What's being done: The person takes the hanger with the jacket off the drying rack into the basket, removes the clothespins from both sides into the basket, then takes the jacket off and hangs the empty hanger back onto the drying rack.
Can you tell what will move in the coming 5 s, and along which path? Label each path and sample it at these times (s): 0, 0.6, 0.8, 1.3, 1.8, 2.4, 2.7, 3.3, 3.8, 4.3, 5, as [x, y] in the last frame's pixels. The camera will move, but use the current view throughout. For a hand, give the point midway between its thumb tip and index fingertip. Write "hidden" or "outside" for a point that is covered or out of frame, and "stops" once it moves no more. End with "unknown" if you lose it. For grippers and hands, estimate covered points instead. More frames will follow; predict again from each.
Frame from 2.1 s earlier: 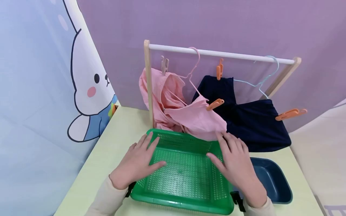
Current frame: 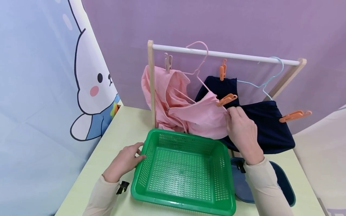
pink jacket: [178, 108] [187, 112] [192, 114] [191, 118] [189, 126] [184, 139] [182, 143] stops
pink hanger: [196, 81] [217, 87] [228, 92] [231, 111] [216, 127] [196, 154] [189, 161] stops
orange clothespin: [227, 100] [252, 110] [262, 116] [269, 129] [260, 141] [237, 161] [229, 167] [227, 164] stops
beige clothespin: [168, 62] [185, 65] [194, 68] [191, 89] [175, 114] [161, 149] [158, 158] stops
left hand: [144, 151] [144, 151] [144, 150] [143, 134] [149, 115] [143, 157] [141, 167] stops
right hand: [226, 114] [247, 122] [256, 127] [263, 136] [257, 146] [240, 173] [232, 178] [229, 178] [231, 166] [228, 163] [228, 164]

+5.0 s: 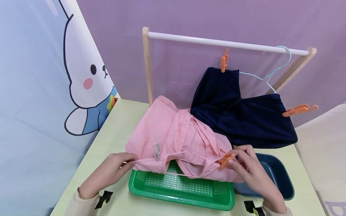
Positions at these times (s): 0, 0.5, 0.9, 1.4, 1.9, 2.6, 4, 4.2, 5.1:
pink jacket: [179, 140] [179, 140] [179, 140] [179, 140] [179, 140] [178, 140] [177, 130] stops
orange clothespin: [227, 160] [241, 156] [252, 159] [259, 164] [257, 168] [243, 166] stops
beige clothespin: [157, 151] [157, 151] [157, 151] [157, 151] [157, 151] [157, 151] [156, 149] [156, 149] [165, 150]
right hand: [228, 161] [241, 157] [252, 160] [258, 165] [258, 168] [244, 156] [156, 148] [156, 148] [163, 151]

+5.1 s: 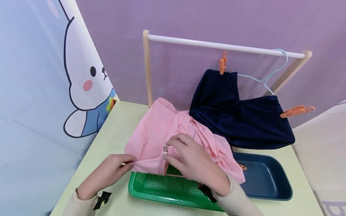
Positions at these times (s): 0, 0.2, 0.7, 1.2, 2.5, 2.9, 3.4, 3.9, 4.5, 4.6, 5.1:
pink jacket: [176, 132] [176, 138] [178, 141] [178, 142] [178, 141] [179, 142] [178, 142] [179, 141] [179, 138] [179, 138] [176, 137]
beige clothespin: [165, 152] [180, 154] [230, 151] [253, 160] [252, 169] stops
left hand: [135, 166] [135, 166] [136, 166] [135, 166] [135, 166] [135, 166] [143, 164] [156, 159] [166, 151] [165, 151] [159, 149]
right hand: [164, 152] [178, 156] [229, 153] [252, 160] [239, 163] [223, 171] [222, 171] [220, 170] [219, 167] [221, 164] [206, 156]

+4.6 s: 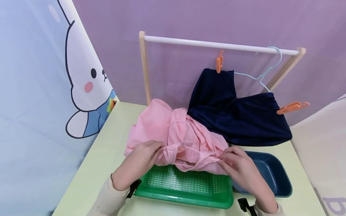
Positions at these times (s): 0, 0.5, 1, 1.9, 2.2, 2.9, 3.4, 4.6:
pink jacket: [176, 137] [174, 135] [172, 135] [177, 143] [176, 143] [177, 139] [180, 141] [179, 147]
pink hanger: [183, 148] [177, 145] [165, 142] [162, 141] [167, 142] [206, 148] [225, 155] [272, 146]
left hand: [163, 149] [157, 147] [146, 143] [143, 143] [147, 144] [180, 150] [198, 159] [146, 156]
right hand: [218, 161] [203, 154] [214, 160] [235, 163] [226, 156] [204, 148] [224, 155] [277, 142]

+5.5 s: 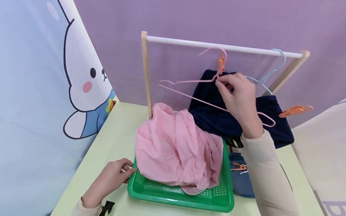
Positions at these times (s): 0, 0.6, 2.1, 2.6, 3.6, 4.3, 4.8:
pink hanger: [213, 88] [185, 69] [171, 78] stops
right hand: [217, 82] [186, 62] [202, 93] [208, 116] [197, 132] [202, 148] [196, 165]

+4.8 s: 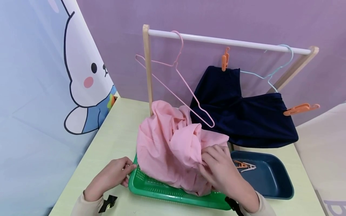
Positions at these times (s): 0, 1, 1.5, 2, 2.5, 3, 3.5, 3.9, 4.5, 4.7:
right hand: [198, 163] [184, 176] [178, 149] [162, 105] [167, 114] [202, 156] [209, 171] [212, 177] [206, 137] [198, 129]

